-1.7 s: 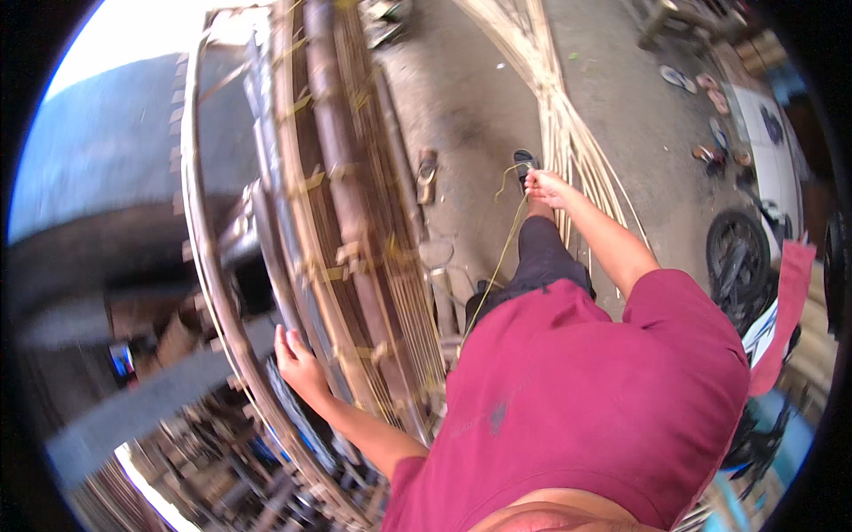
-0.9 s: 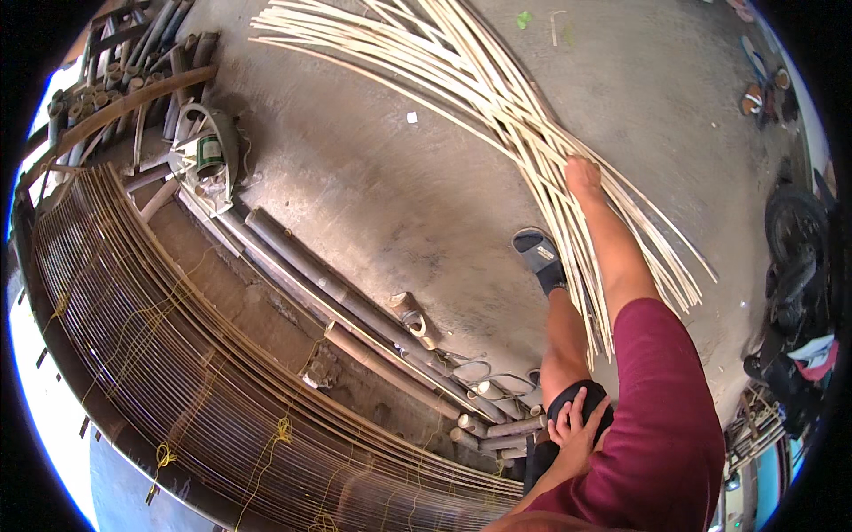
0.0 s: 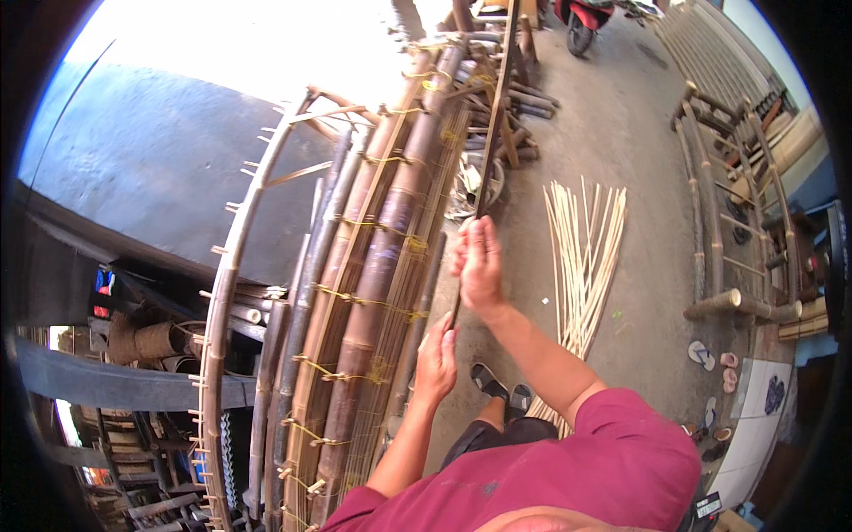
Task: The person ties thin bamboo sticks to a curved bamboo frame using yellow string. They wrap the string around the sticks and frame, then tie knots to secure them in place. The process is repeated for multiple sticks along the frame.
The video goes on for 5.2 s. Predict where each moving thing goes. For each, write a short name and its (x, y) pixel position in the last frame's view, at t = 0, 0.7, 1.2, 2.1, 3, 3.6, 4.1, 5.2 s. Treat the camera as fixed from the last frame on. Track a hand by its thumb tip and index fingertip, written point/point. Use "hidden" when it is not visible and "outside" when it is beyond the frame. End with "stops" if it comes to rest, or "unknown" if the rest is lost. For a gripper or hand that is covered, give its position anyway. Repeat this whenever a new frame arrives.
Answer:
thin bamboo stick: (481, 213) (356, 285) (395, 131) (401, 136) (410, 133) (406, 136) (414, 124) (414, 124)
yellow string: hidden (439, 87) (439, 87) (436, 80) (379, 62) (384, 65) (399, 76) (422, 74)
yellow string: hidden hidden (484, 81) (484, 81) (484, 81) (484, 81) (484, 81) (465, 52)
left hand: (451, 333)/(452, 318) (306, 409)/(305, 414) (399, 97)/(391, 98) (409, 105)/(410, 106) (428, 90)/(420, 97) (421, 93)/(420, 98) (384, 92)/(384, 98) (437, 66)/(437, 69)
right hand: (480, 222)/(464, 237) (402, 261)/(402, 269) (463, 86)/(460, 90) (440, 65)/(441, 61) (390, 60)/(399, 70) (399, 69)/(405, 74) (472, 89)/(480, 91) (454, 48)/(463, 51)

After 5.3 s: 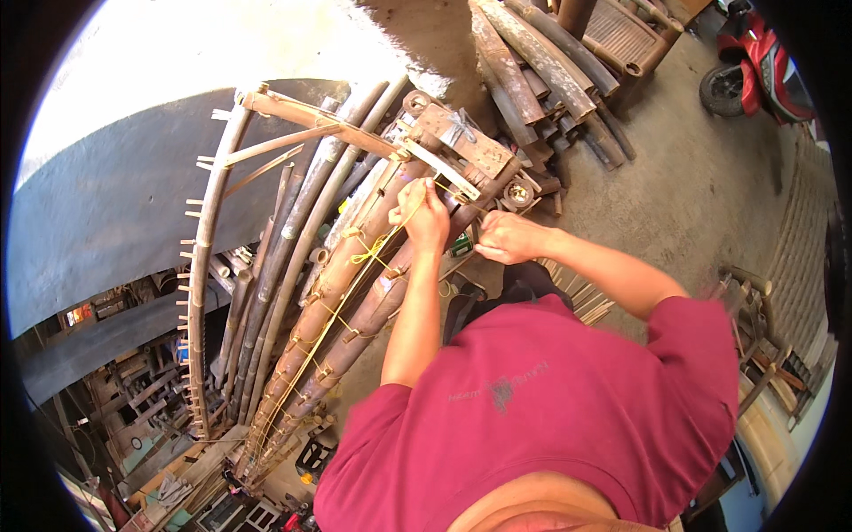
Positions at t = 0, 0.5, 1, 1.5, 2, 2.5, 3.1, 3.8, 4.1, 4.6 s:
yellow string: (461, 202) (362, 167) (413, 208) (413, 208) hidden hidden hidden hidden hidden hidden
yellow string: hidden hidden (277, 363) (363, 380) (306, 274) (332, 319) stops
yellow string: (311, 362) (311, 362) (311, 362) (311, 362) (311, 362) (243, 344) (323, 377) (260, 323) (317, 344) (317, 344)
yellow string: hidden hidden (291, 388) (291, 388) (291, 388) (291, 388) (307, 385) (325, 382) (262, 381) (319, 384)
left hand: (426, 185)/(426, 184) (355, 161)/(347, 156) (344, 304)/(337, 295) (327, 300)/(335, 299) (287, 284)/(285, 275) (311, 345)/(315, 336) (261, 317)/(269, 310) (262, 364)/(261, 357) (296, 375)/(295, 368) (285, 373)/(290, 369)
right hand: (476, 256)/(491, 250) (438, 291)/(433, 283) (307, 336)/(314, 324) (365, 364)/(381, 360) (351, 388)/(348, 379) (274, 349)/(283, 332) (334, 401)/(346, 395) (334, 393)/(326, 395) (264, 392)/(272, 380) (319, 419)/(333, 415)

